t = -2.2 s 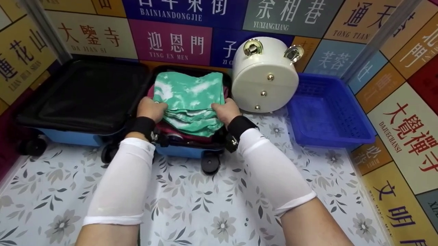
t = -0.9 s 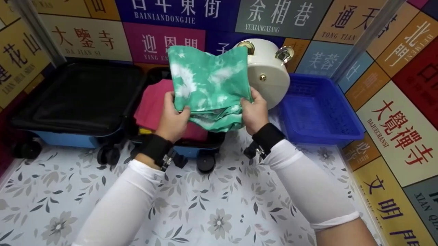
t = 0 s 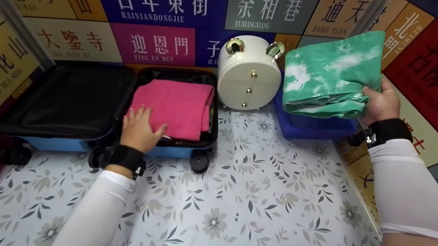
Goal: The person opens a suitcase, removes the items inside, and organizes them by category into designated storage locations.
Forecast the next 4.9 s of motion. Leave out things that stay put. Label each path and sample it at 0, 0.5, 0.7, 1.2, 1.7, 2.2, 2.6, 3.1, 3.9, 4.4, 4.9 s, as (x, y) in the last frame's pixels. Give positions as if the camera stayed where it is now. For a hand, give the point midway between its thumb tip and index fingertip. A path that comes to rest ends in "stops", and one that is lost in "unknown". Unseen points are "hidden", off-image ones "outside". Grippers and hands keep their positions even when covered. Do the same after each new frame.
green tie-dye garment: (331, 77) (325, 89) (319, 92) (311, 100) (308, 105) (313, 107) stops
left hand: (164, 113) (165, 115) (165, 114) (164, 114) (163, 114) (155, 110) (153, 107) (153, 105) stops
right hand: (366, 76) (358, 83) (351, 82) (336, 93) (331, 98) (271, 101) (228, 104) (207, 102) (205, 102) (202, 102) (194, 103)

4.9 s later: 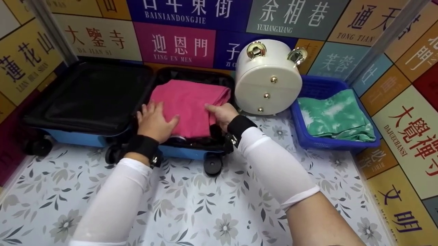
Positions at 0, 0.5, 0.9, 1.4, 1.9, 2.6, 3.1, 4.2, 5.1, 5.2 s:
pink folded garment: (190, 107) (191, 105) (192, 105) (191, 105) (188, 101) (192, 108) (211, 108) (352, 95) (358, 87) (346, 91)
right hand: (211, 105) (214, 109) (216, 106) (214, 104) (206, 89) (221, 95) (239, 105) (382, 95) (381, 78) (368, 83)

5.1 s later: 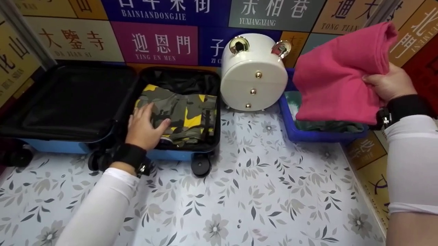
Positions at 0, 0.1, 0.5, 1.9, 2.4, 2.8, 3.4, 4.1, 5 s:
pink folded garment: (342, 79) (331, 84) (319, 96) (317, 98) (321, 105) stops
left hand: (166, 109) (165, 109) (166, 109) (152, 108) (149, 108) (149, 113) (152, 120) (152, 122) (153, 110)
right hand: (364, 68) (352, 74) (334, 87) (312, 100) (216, 112) (205, 111) (198, 115) stops

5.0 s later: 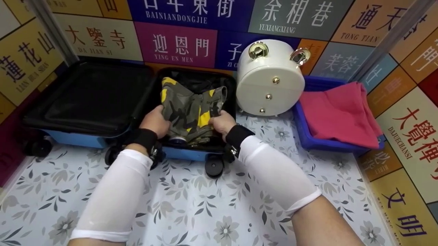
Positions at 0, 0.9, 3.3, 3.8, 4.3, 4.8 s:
yellow and gray camouflage garment: (193, 109) (199, 88) hidden (359, 99) (351, 106) (345, 110)
left hand: (170, 110) (186, 104) (174, 110) unknown
right hand: (215, 115) (224, 98) unknown

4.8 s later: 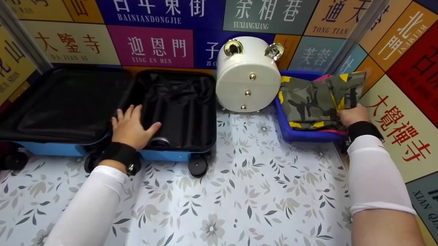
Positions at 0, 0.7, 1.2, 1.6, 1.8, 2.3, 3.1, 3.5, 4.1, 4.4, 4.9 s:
cream drawer with gold knob: (252, 76) (252, 76) (252, 76) (252, 76) (252, 76) (252, 76) (250, 75) (250, 79) (252, 84) (252, 88) (252, 89)
right hand: (352, 105) (355, 100) (329, 87) (285, 80) (271, 79) (253, 74) (255, 73) (255, 77) (258, 86) (259, 90) (261, 91)

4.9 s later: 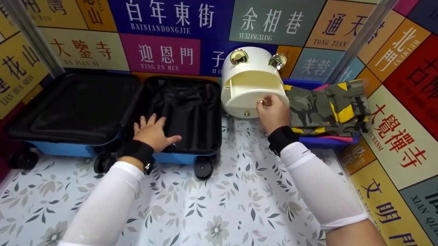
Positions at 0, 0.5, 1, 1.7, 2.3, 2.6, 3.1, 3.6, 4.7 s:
small round navy tin: (172, 146) (171, 144) (170, 143) (193, 125) (205, 124) (231, 94) (268, 80) (267, 87) (263, 88)
left hand: (177, 124) (180, 137) (178, 138) (195, 114) (204, 111) (186, 106) (165, 111) (164, 113) unknown
right hand: (265, 98) (265, 104) (259, 107) (221, 112) (208, 117) (232, 90) (268, 75) (268, 83) (265, 85)

